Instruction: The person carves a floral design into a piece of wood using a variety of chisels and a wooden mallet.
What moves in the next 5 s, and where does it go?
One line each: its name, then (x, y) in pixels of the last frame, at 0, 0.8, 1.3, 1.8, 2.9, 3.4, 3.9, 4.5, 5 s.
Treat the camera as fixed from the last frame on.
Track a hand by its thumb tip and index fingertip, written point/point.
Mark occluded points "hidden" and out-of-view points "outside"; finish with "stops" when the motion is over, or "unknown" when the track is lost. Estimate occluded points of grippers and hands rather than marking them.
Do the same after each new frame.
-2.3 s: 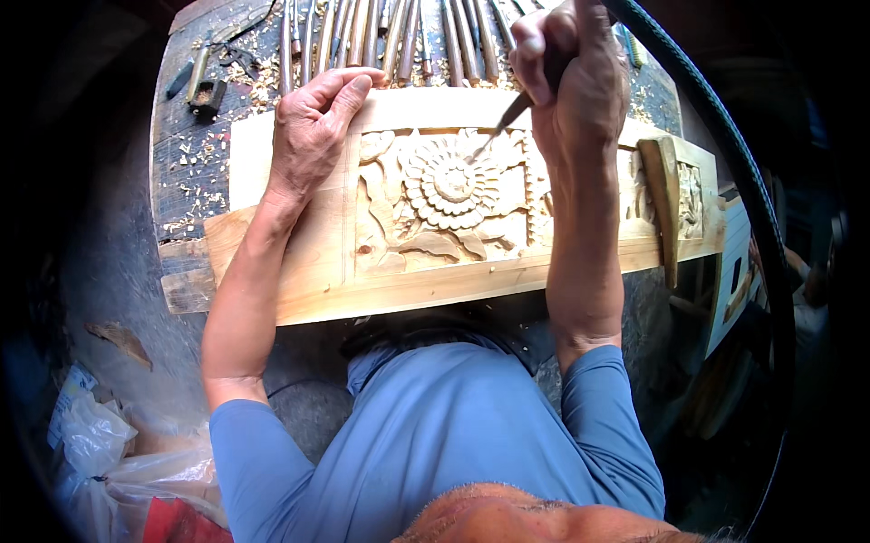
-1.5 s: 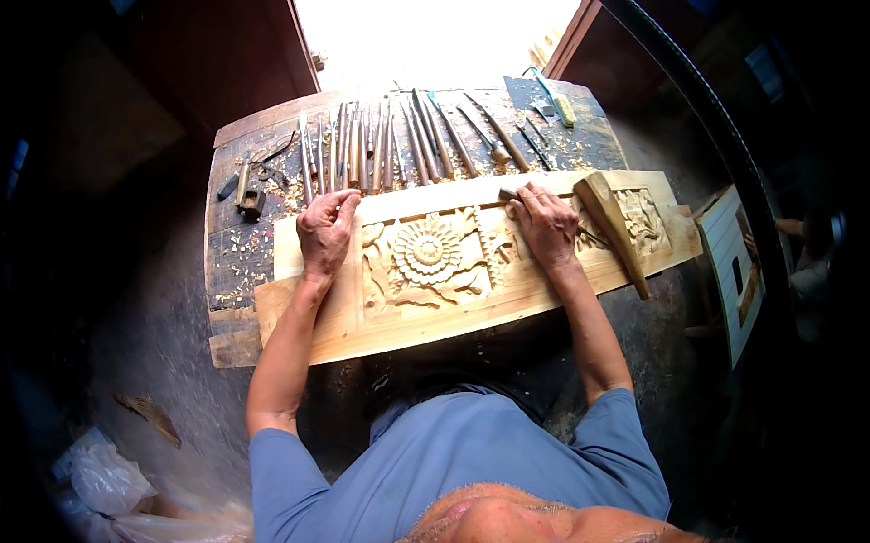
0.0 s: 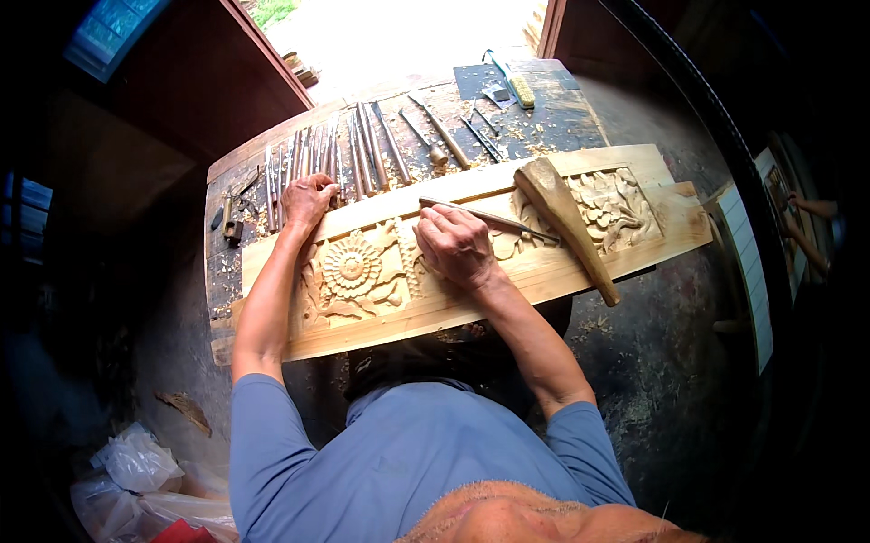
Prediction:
narrow-tipped dark carving chisel: (280, 181) (280, 181) (280, 181) (280, 181) (280, 181) (280, 181) (274, 180) (178, 246) (199, 250)
left hand: (335, 183)/(331, 182) (347, 186)/(336, 194) (345, 183)/(337, 185) (339, 190)/(330, 195) (311, 172)/(313, 172) (282, 209)/(277, 208) (272, 208)/(272, 207) (171, 255)/(169, 257) (186, 256)/(181, 258)
right hand: (422, 226)/(427, 224) (411, 238)/(420, 240) (486, 192)/(489, 195) (475, 230)/(472, 221) (478, 220)/(480, 208) (477, 223)/(480, 210) stops

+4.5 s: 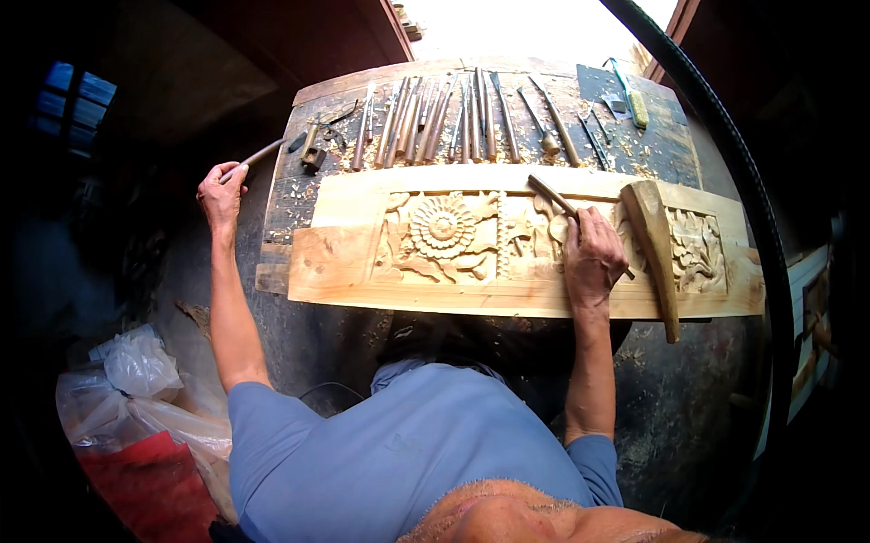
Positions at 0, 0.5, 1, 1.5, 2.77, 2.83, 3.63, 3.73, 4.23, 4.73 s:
narrow-tipped dark carving chisel: (256, 156) (276, 166) (279, 138) (408, 125) (450, 185) (439, 184) (410, 191) (408, 190) (417, 184) (426, 181)
left hand: (243, 165)/(240, 166) (259, 170)/(252, 171) (280, 126)/(276, 126) (415, 165)/(416, 154) (421, 195)/(428, 185) (422, 197)/(429, 186) (419, 192)/(425, 181) (420, 190)/(424, 180) (422, 199)/(425, 193) (424, 199)/(428, 190)
right hand: (575, 223)/(584, 209) (572, 224)/(581, 211) (577, 223)/(587, 210) (439, 113)/(435, 107) (477, 94)/(443, 109) (468, 93)/(434, 110) (445, 100)/(413, 119) (442, 101)/(411, 119) (455, 94)/(423, 111) (461, 87)/(432, 105)

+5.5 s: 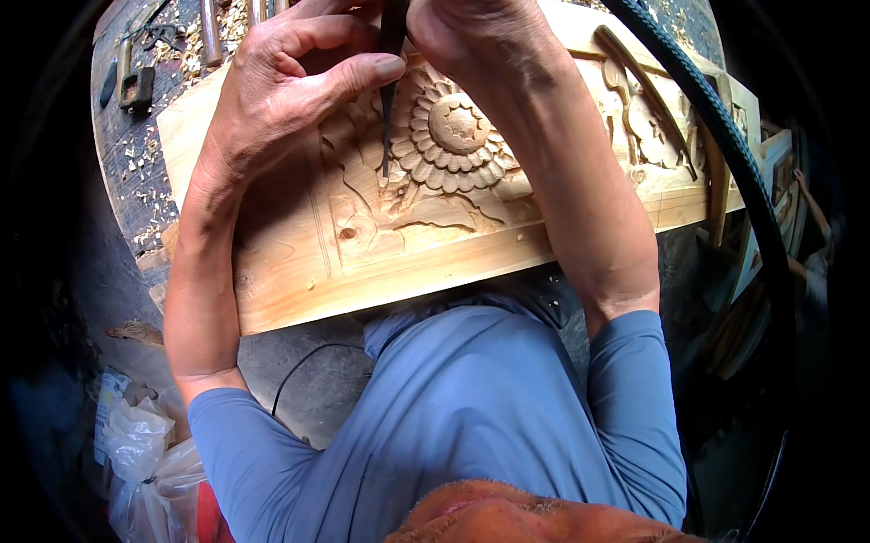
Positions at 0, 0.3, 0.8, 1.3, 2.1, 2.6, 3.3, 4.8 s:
narrow-tipped dark carving chisel: (391, 54) (386, 61) (374, 81) (376, 85) (417, 50) (451, 59) (422, 66) (402, 55)
left hand: (396, 69)/(388, 61) (393, 74)/(406, 48) (368, 81)/(378, 39) (353, 70)/(356, 58) (392, 81)/(412, 50) (408, 83)/(435, 46) (381, 48)/(390, 37) (336, 51)/(374, 35)

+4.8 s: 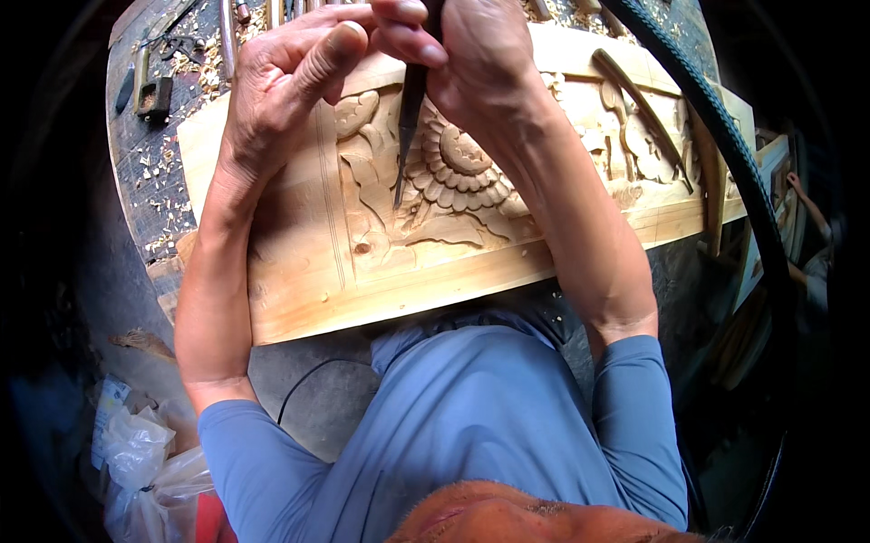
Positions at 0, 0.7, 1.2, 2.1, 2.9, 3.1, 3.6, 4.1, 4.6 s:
narrow-tipped dark carving chisel: (415, 81) (448, 74) (464, 86) (413, 86) (407, 75) (395, 82) (392, 80) (498, 55) (507, 44)
left hand: (357, 77)/(390, 62) (411, 115)/(397, 88) (408, 115)/(407, 85) (377, 72)/(399, 56) (379, 86)/(385, 44) (361, 70)/(367, 43) (248, 14)/(340, 11) outside/(371, 15) outside/(325, 1)
right hand: outside outside outside outside outside outside outside outside (475, 161)/(469, 76)

